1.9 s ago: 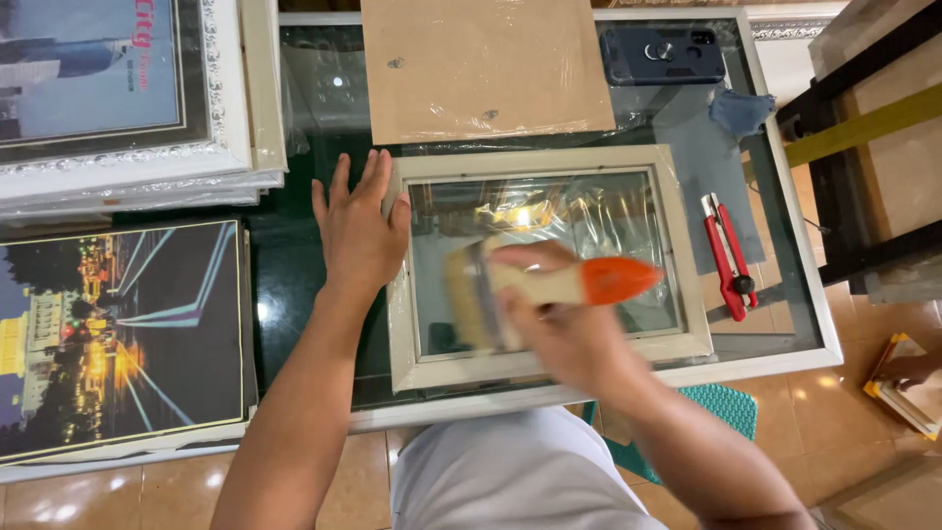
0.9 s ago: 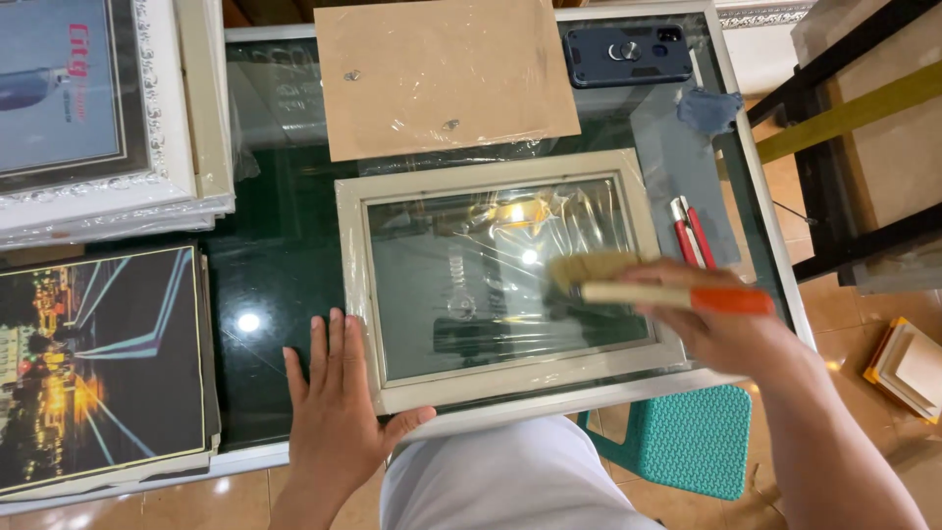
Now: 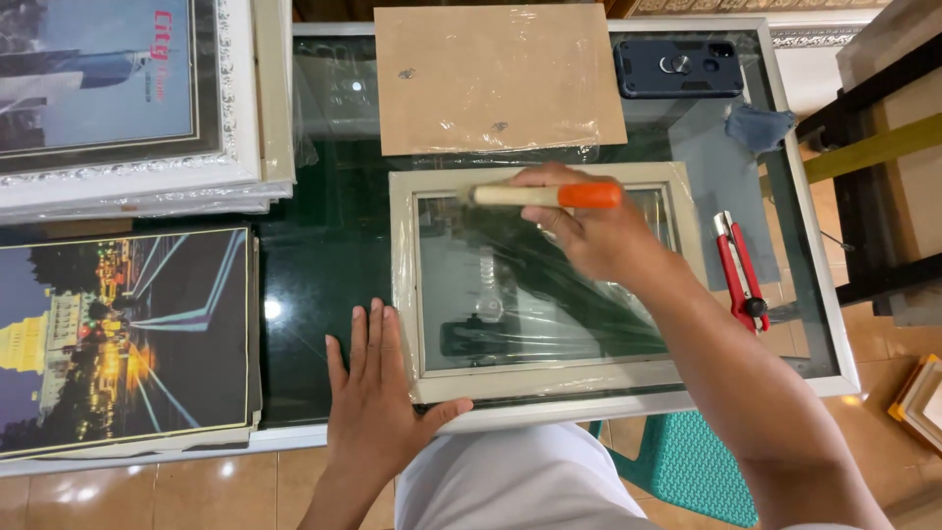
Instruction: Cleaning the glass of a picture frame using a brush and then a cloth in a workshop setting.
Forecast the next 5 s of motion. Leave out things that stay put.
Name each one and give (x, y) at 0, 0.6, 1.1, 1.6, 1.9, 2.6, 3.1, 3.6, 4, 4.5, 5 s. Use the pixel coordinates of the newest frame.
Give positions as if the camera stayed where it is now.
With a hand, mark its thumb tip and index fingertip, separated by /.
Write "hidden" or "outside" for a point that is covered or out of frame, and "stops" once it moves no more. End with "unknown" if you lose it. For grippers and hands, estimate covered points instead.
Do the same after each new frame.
wide paintbrush with orange-tipped wooden handle: (527, 196) (462, 254) (521, 321) (617, 275) (702, 254) (396, 189) (636, 202) (366, 247) (652, 294) (385, 348) (501, 226)
left hand: (473, 407)/(387, 316) (472, 402)/(384, 316) (487, 400)/(429, 256) (579, 282)/(645, 245) (684, 248)/(718, 239) (438, 215)/(436, 157) (656, 214)/(645, 188) (418, 248)/(413, 205) (684, 304)/(683, 283) (407, 373)/(392, 335) (480, 420)/(387, 307)
right hand: (534, 212)/(518, 184) (485, 247)/(429, 262) (528, 346)/(514, 302) (674, 349)/(681, 327) (599, 383)/(655, 326) (625, 382)/(688, 324) (666, 346)/(721, 296) (708, 349)/(738, 292) (722, 358)/(760, 292) (641, 358)/(689, 299) (484, 243)/(473, 224)

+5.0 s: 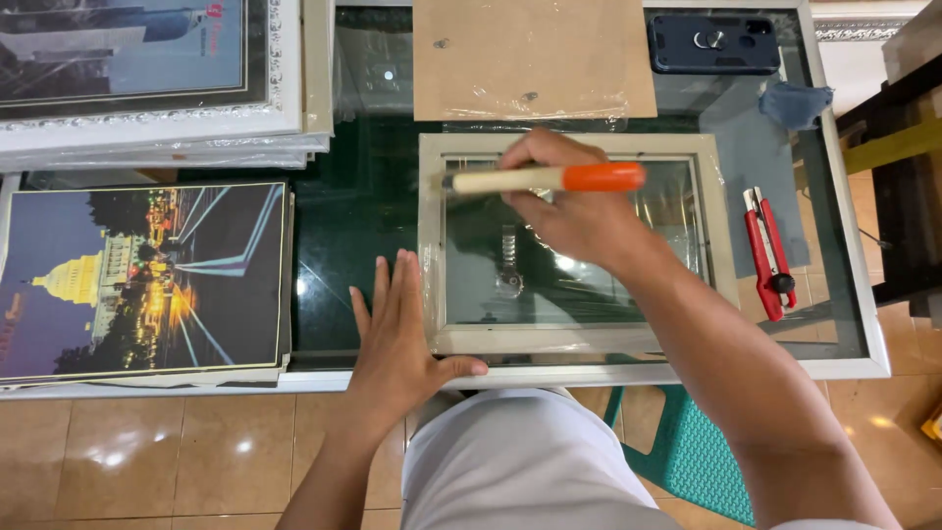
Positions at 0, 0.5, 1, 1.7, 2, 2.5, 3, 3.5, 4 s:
wide paintbrush with orange-tipped wooden handle: (527, 180) (615, 239) (683, 276) (696, 244) (615, 226) (799, 197) (529, 293) (535, 163) (819, 134)
right hand: (509, 196)/(501, 175) (566, 272)/(561, 224) (640, 289)/(642, 238) (663, 252)/(674, 199) (574, 233)/(587, 176) (770, 211)/(791, 159) (523, 305)/(498, 314) (500, 170)/(508, 130) (781, 147)/(791, 101)

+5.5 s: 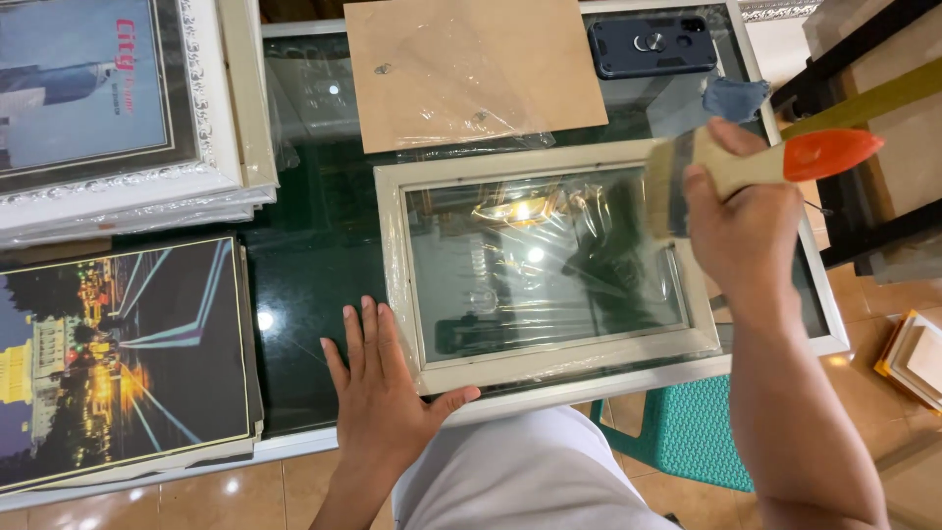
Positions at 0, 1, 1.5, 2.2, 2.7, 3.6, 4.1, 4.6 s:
wide paintbrush with orange-tipped wooden handle: (743, 171) (752, 177) (507, 189) (541, 294) (682, 203) (569, 235) (492, 231) (521, 342)
left hand: (480, 393)/(380, 313) (480, 388)/(384, 306) (480, 388)/(381, 308) (476, 381)/(384, 304) (481, 394)/(381, 305) (480, 389)/(381, 311) (479, 388)/(383, 311) (439, 480)/(403, 297)
right hand: (702, 177)/(718, 131) (719, 180)/(723, 135) (491, 205)/(488, 151) (524, 309)/(513, 297) (659, 217)/(656, 183) (558, 257)/(529, 227) (489, 244)/(458, 218) (533, 368)/(504, 318)

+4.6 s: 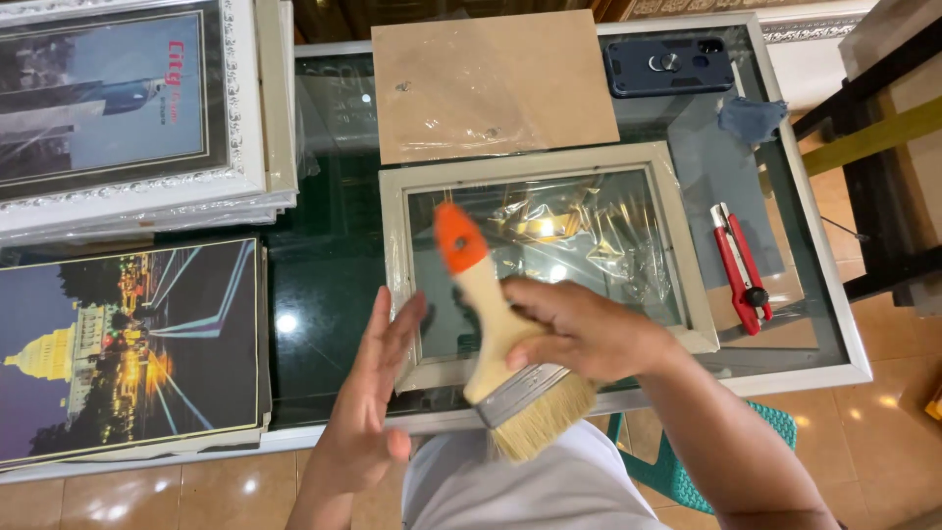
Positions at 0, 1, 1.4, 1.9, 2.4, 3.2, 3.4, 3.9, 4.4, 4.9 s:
wide paintbrush with orange-tipped wooden handle: (503, 339) (606, 279) (345, 273) (588, 216) (506, 181) (404, 211) (533, 302) (439, 212) (566, 198) (659, 175)
left hand: (403, 454)/(394, 292) (622, 291)/(619, 282) (377, 284)/(373, 278) (606, 230)/(606, 218) (538, 194)/(531, 176) (417, 233)/(422, 194) (544, 340)/(530, 300) (475, 383)/(385, 277) (466, 377)/(399, 285) (466, 376)/(395, 284)
right hand: (514, 364)/(490, 316) (693, 263)/(711, 208) (693, 260)/(713, 209) (690, 259)/(721, 205) (691, 261)/(721, 208) (640, 285)/(696, 221) (533, 362)/(542, 246) (467, 218)/(440, 192) (553, 237)/(527, 154) (641, 189)/(638, 149)

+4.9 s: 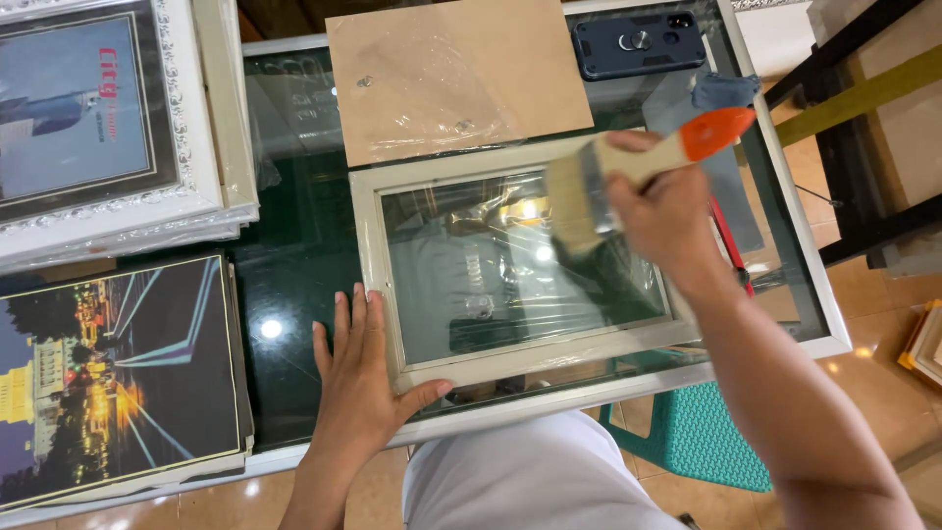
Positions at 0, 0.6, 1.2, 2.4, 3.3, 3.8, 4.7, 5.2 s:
wide paintbrush with orange-tipped wooden handle: (636, 169) (525, 256) (501, 313) (563, 191) (476, 260) (486, 363) (668, 152) (527, 266)
left hand: (452, 387)/(372, 298) (458, 396)/(362, 299) (459, 392)/(367, 298) (461, 393)/(359, 305) (464, 398)/(357, 308) (407, 384)/(359, 308) (457, 395)/(360, 312) (458, 394)/(361, 307)
right hand: (619, 184)/(613, 143) (508, 265)/(500, 223) (483, 327)/(473, 285) (563, 211)/(545, 178) (475, 272)/(435, 263) (497, 391)/(446, 382) (661, 168)/(645, 139) (512, 279)/(499, 238)

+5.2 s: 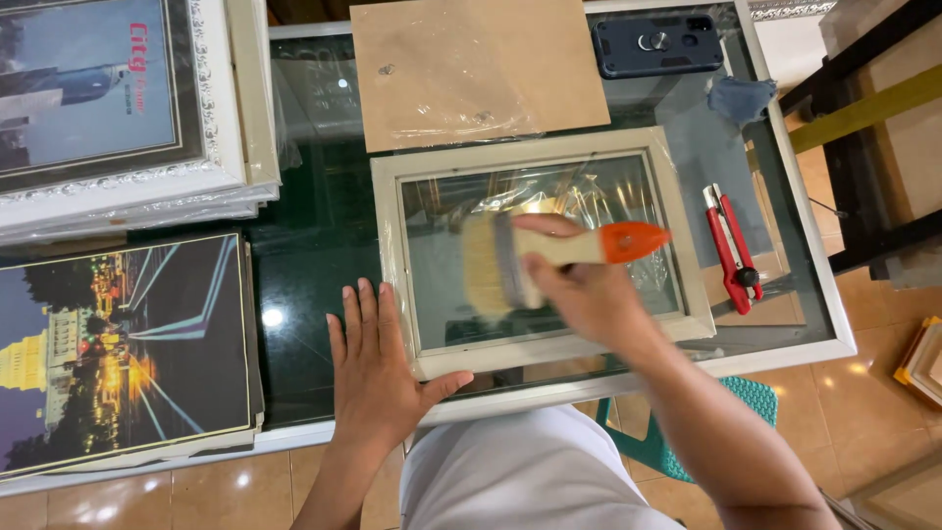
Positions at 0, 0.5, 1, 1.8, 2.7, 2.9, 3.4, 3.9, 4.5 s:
wide paintbrush with orange-tipped wooden handle: (548, 253) (522, 318) (790, 234) (663, 170) (428, 293) (496, 292) (600, 189) (531, 208) (676, 225)
right hand: (532, 266)/(521, 225) (490, 332)/(486, 284) (756, 244)/(773, 183) (652, 187)/(639, 145) (410, 310)/(401, 269) (492, 319)/(456, 279) (607, 213)/(570, 180) (508, 219)/(502, 170) (646, 231)/(647, 187)

